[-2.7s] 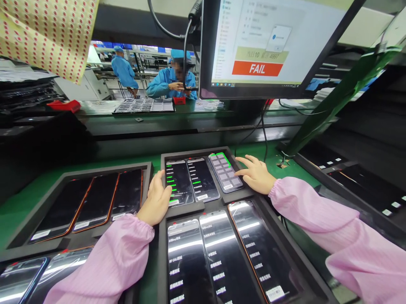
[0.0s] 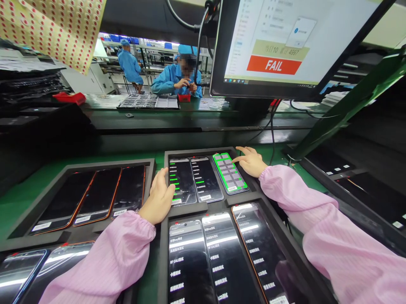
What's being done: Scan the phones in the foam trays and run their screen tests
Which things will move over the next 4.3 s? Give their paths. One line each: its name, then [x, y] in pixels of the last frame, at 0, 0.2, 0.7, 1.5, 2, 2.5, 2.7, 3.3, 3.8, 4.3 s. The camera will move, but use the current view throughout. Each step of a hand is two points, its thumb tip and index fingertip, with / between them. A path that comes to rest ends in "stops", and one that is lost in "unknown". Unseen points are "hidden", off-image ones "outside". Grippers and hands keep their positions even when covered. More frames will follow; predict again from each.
right hand: [241, 161]/[229, 163] [242, 164]/[231, 166] [230, 170]/[218, 172] [248, 170]/[236, 174] [233, 176]/[222, 178] [246, 180]/[232, 183] [251, 176]/[239, 179] [254, 178]/[241, 180] [252, 188]/[238, 190] [241, 173]/[229, 176]

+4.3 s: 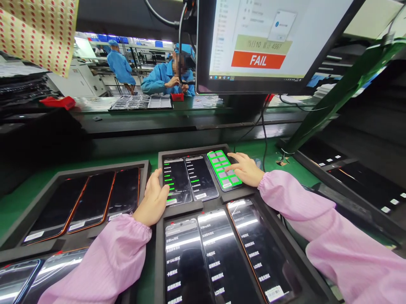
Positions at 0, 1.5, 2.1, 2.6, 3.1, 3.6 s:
left hand: [165, 184]/[160, 170] [165, 185]/[160, 171] [166, 184]/[160, 170] [166, 185]/[161, 170] [165, 186]/[161, 171] [184, 185]/[184, 173]
right hand: [235, 169]/[224, 173] [214, 157]/[207, 160] [239, 175]/[226, 174] [243, 186]/[241, 185] [221, 195]/[215, 194] [232, 170]/[228, 161]

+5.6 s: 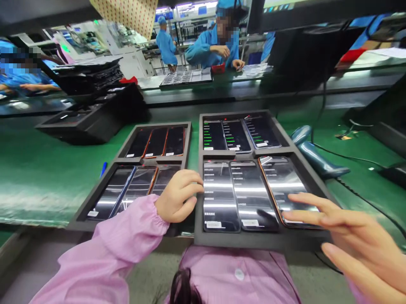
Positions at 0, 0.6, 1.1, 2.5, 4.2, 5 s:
left hand: [192, 197]/[204, 194] [194, 214]/[205, 208] [200, 222]/[210, 216] [196, 198]/[210, 185] [197, 208]/[209, 197] [195, 204]/[204, 194]
right hand: [318, 239]/[316, 231] [276, 233]/[271, 233] [274, 230]/[256, 220] [314, 197]/[292, 189] [294, 241]/[278, 227] [270, 227]/[257, 212]

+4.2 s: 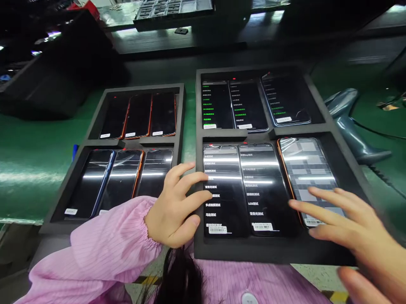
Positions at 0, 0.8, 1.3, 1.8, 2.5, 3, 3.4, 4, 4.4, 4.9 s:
left hand: [197, 216]/[211, 199] [193, 215]/[205, 197] [192, 215]/[205, 197] [197, 200]/[200, 166] [190, 200]/[196, 169] stops
right hand: [320, 258]/[302, 239] [288, 234]/[270, 213] [287, 233]/[267, 204] [333, 202]/[310, 182] [274, 153]/[254, 149] [293, 163]/[269, 160] [264, 173]/[244, 164] [304, 179]/[273, 172] [307, 190]/[274, 182] [273, 202]/[246, 189]

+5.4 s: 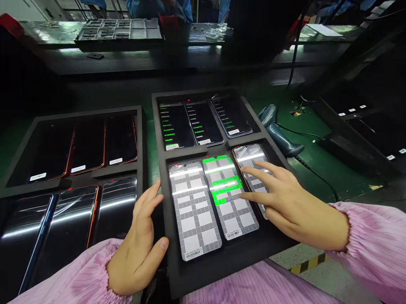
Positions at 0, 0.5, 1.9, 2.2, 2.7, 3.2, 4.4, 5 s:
right hand: [268, 201]/[239, 198] [274, 214]/[246, 214] [285, 227]/[257, 225] [271, 200]/[244, 198] [244, 160]/[225, 160] [221, 166]/[205, 166] [274, 246]/[239, 239] [248, 188]/[225, 188]

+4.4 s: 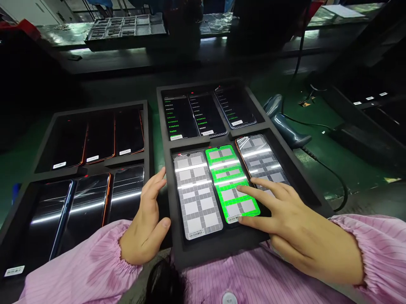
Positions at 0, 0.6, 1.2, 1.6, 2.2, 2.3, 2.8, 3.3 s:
right hand: [274, 230]/[240, 223] [250, 176]/[227, 176] [244, 144]/[223, 143] [260, 143]/[239, 141] [283, 143]/[260, 143] [282, 146]/[259, 146] [260, 158]/[238, 155] [287, 158]/[262, 157]

